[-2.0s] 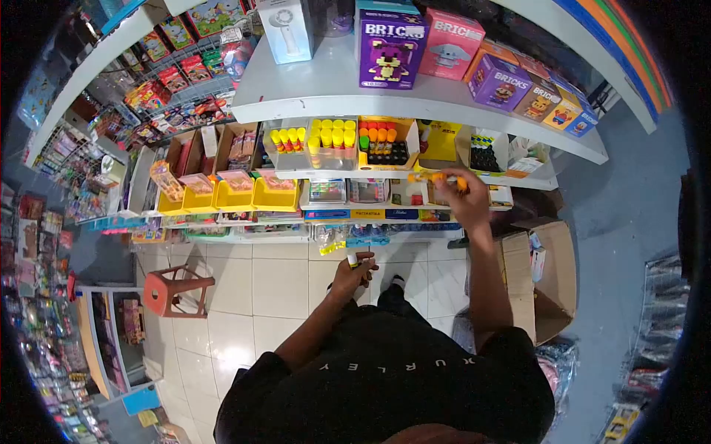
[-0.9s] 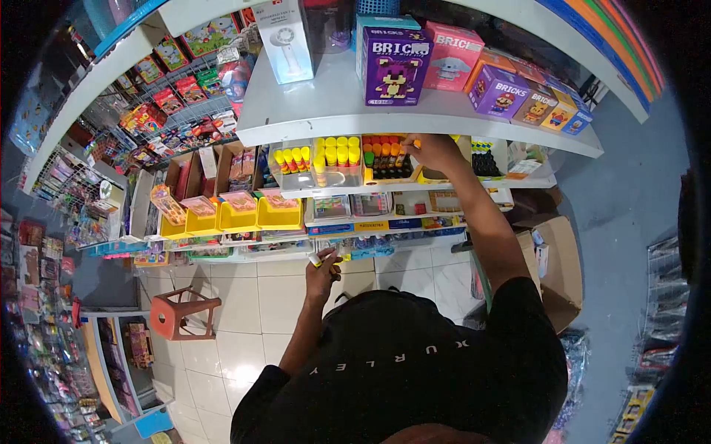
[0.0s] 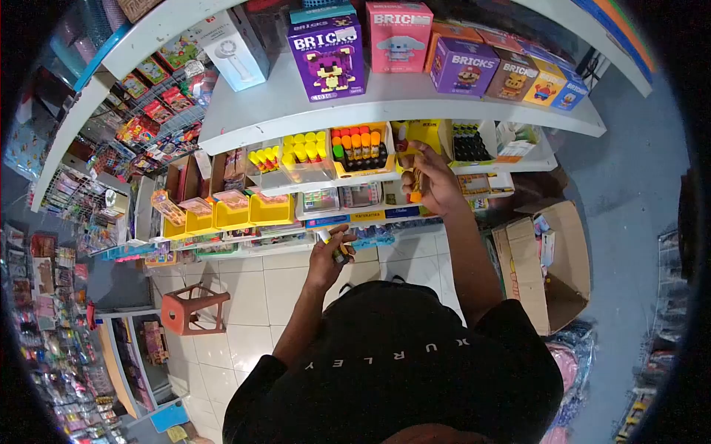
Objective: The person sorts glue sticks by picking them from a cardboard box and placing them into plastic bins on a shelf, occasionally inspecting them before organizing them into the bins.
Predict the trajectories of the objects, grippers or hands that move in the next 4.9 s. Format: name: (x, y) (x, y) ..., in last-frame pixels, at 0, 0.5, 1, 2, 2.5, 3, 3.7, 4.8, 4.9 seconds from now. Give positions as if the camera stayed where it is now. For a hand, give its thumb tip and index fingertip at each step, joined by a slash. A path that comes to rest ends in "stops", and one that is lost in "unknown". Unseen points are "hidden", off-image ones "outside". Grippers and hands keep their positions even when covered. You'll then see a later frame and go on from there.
orange-capped glue stick: (417, 186) (428, 196) (411, 188) (384, 142) stops
white-capped glue stick: (327, 239) (328, 251) (324, 258) (317, 259) (318, 259) (317, 259) (323, 249) (380, 268) (380, 267)
small yellow-and-black item: (344, 252) (344, 265) (341, 271) (336, 271) (335, 272) (335, 271) (340, 262) (393, 268) (398, 270)
left hand: (337, 234)/(346, 228) (340, 248)/(347, 241) (335, 254)/(341, 246) (329, 255)/(335, 248) (329, 255)/(335, 248) (328, 255)/(334, 248) (335, 248)/(341, 237) (392, 278)/(393, 267) (391, 276)/(393, 262)
right hand: (423, 151)/(412, 145) (442, 152)/(427, 176) (400, 163)/(390, 168) (384, 142)/(383, 129) (383, 141)/(385, 131) (383, 137)/(386, 127) (382, 132)/(382, 125) (397, 272)/(400, 260) (410, 268)/(416, 258)

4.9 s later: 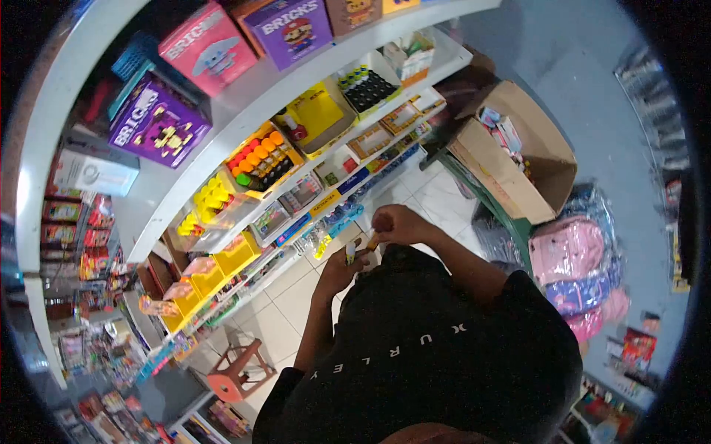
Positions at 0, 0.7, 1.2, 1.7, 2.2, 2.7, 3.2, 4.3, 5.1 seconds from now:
white-capped glue stick: (350, 254) (383, 220) (415, 214) (400, 218) (405, 217) (409, 195) (413, 144) (371, 67) (368, 61)
small yellow-and-black item: (368, 248) (434, 147) hidden hidden hidden hidden hidden hidden hidden
left hand: (364, 258)/(360, 241) (399, 219)/(388, 211) (430, 208)/(416, 208) (415, 212)/(398, 212) (419, 210)/(402, 211) (423, 189)/(414, 188) (427, 154)/(420, 142) (356, 248)/(345, 227) (340, 269)/(334, 252)
right hand: (377, 241)/(377, 228) (434, 144)/(436, 141) (431, 87)/(433, 83) (424, 84)/(430, 75) (418, 101)/(416, 85) (426, 108)/(426, 96) (431, 167)/(426, 162) (382, 63)/(374, 56) (373, 47)/(363, 31)

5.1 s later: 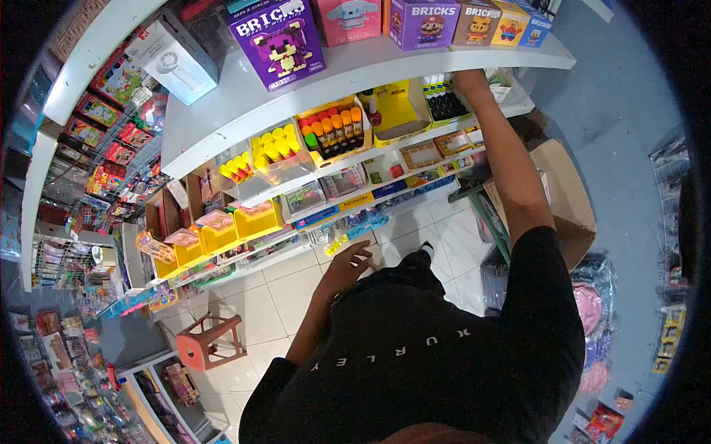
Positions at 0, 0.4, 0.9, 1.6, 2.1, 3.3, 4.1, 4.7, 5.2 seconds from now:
bunch of yellow glue sticks: hidden hidden hidden hidden hidden (539, 243) (505, 229) (505, 219) (504, 210)
left hand: (371, 260)/(368, 243) (372, 263)/(369, 245) (373, 266)/(369, 248) (395, 256)/(394, 241) (455, 226)/(452, 213) (476, 254)/(467, 252) (465, 261)/(455, 261) (468, 270)/(460, 270) (463, 266)/(453, 268)
right hand: (458, 69)/(453, 52) (453, 62)/(451, 50) (448, 62)/(447, 46) (441, 249)/(442, 241) (477, 238)/(476, 231) (531, 242)/(538, 240) (504, 229)/(506, 224) (492, 201)/(496, 197) (500, 210)/(503, 208)

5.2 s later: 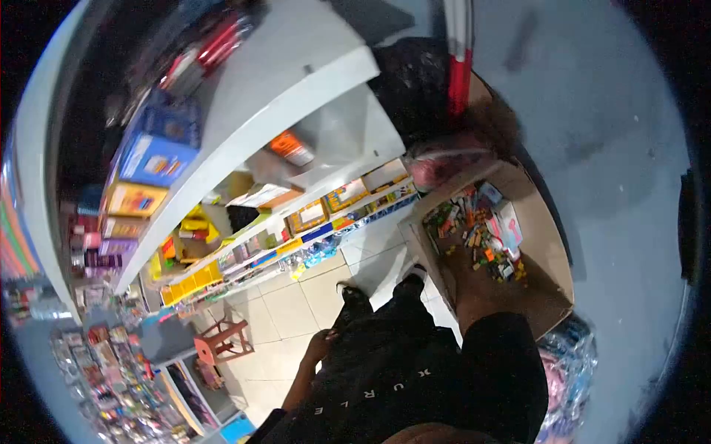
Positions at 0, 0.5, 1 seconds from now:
bunch of yellow glue sticks: (451, 251) (478, 257) (329, 312)
left hand: (337, 335)/(334, 332) (335, 295)/(341, 287) (322, 301)/(340, 305)
right hand: (444, 251)/(451, 247) (462, 254)/(470, 253) (307, 325)/(325, 311)

